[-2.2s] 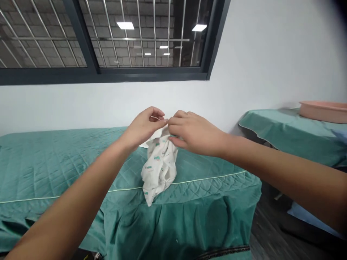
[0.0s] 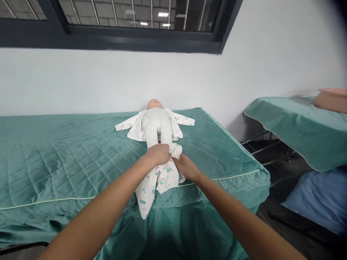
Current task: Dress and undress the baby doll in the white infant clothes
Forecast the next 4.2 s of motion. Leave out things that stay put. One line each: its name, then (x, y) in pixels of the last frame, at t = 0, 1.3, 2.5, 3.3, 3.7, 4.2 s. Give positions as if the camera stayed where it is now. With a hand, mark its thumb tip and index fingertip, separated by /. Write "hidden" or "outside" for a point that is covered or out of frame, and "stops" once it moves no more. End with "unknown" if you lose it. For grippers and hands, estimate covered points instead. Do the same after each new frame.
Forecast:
white patterned baby pants: (160, 176) (164, 148) (161, 140) (158, 140) (161, 139) (160, 137)
left hand: (169, 154)/(170, 154) (165, 124)/(168, 122) (164, 122)/(161, 124) (158, 120)/(157, 123) (162, 129)/(163, 127) (159, 121)/(160, 123)
right hand: (168, 158)/(165, 158) (176, 129)/(175, 129) (161, 125)/(164, 127) (158, 132)/(158, 132) (162, 121)/(165, 123) (160, 130)/(159, 130)

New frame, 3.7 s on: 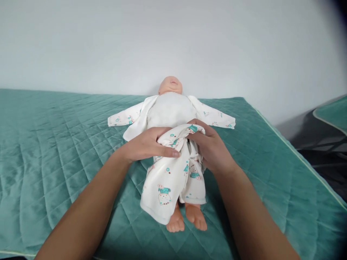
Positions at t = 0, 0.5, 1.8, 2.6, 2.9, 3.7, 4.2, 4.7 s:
white patterned baby pants: (176, 170) (173, 166) (173, 196) (163, 186) (160, 184) (161, 174) (164, 171) (165, 168)
left hand: (182, 152)/(183, 140) (177, 132)/(178, 131) outside/(177, 245) (148, 207)/(149, 210) (141, 189)/(141, 184) (149, 132)/(148, 131) (149, 173)/(145, 185) (142, 149)/(139, 158)
right hand: (183, 131)/(187, 134) (177, 153)/(174, 148) (176, 180)/(171, 177) (167, 175)/(168, 174) (169, 174)/(170, 173) (169, 157)/(174, 161) (167, 155)/(170, 155) (170, 161)/(170, 161)

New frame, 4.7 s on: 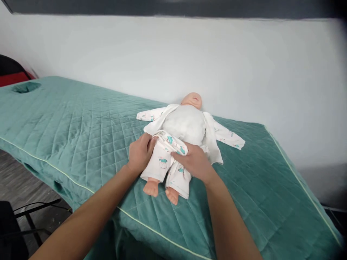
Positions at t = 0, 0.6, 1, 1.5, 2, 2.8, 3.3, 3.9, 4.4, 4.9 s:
white patterned baby pants: (168, 163) (172, 168) (173, 170) (174, 171) (173, 172) (170, 178) (172, 168) (175, 159) (175, 162) (176, 164)
white long-sleeved baby shirt: (158, 120) (170, 109) (164, 117) (157, 118) (158, 116) (153, 111) stops
left hand: (155, 138)/(151, 145) (167, 110)/(167, 111) (163, 118)/(161, 120) (152, 115)/(154, 113) (170, 137)/(170, 138) (163, 149)/(162, 150) (174, 133)/(171, 135) (169, 120)/(166, 121) (170, 126)/(162, 130) (160, 138)/(161, 133)
right hand: (173, 152)/(173, 153) (188, 141)/(185, 141) (184, 143)/(182, 144) (208, 139)/(214, 135) (212, 141)/(216, 140) (178, 151)/(183, 155) (185, 147)/(184, 146) (196, 139)/(200, 140) (199, 137)/(202, 141) (193, 150)/(194, 145)

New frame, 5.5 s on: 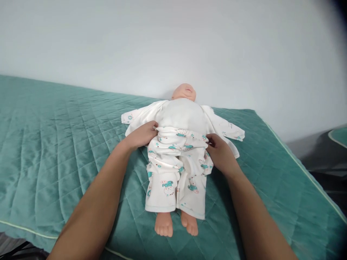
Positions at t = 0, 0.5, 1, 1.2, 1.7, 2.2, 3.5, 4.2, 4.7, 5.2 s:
white patterned baby pants: (178, 168) (181, 166) (183, 165) (182, 165) (182, 168) (182, 170) (180, 161) (179, 161) (179, 165) (180, 165)
left hand: (160, 135)/(160, 133) (162, 139)/(166, 133) (165, 134)/(169, 129) (161, 138)/(170, 127) (158, 134)/(162, 134) (176, 135)/(173, 129) (170, 113)/(161, 115) (162, 127)/(160, 124) (160, 119)/(156, 121) (161, 128)/(159, 131)
right hand: (202, 144)/(201, 141) (201, 146)/(201, 139) (201, 142)/(200, 137) (199, 145)/(197, 138) (202, 145)/(199, 140) (198, 144)/(206, 139) (208, 120)/(212, 126) (210, 135)/(210, 131) (203, 133)/(207, 132) unknown

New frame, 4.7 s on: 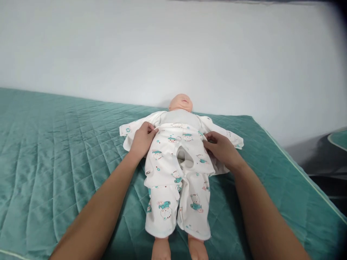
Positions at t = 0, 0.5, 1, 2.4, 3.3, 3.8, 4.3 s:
left hand: (158, 129)/(154, 131) (159, 138)/(157, 141) (162, 132)/(163, 134) unknown

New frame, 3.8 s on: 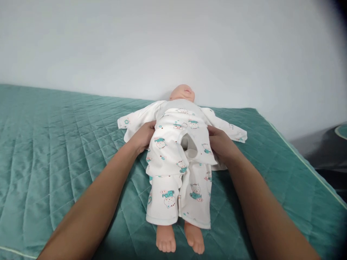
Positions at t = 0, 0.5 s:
left hand: (167, 133)/(169, 128) (170, 125)/(171, 124)

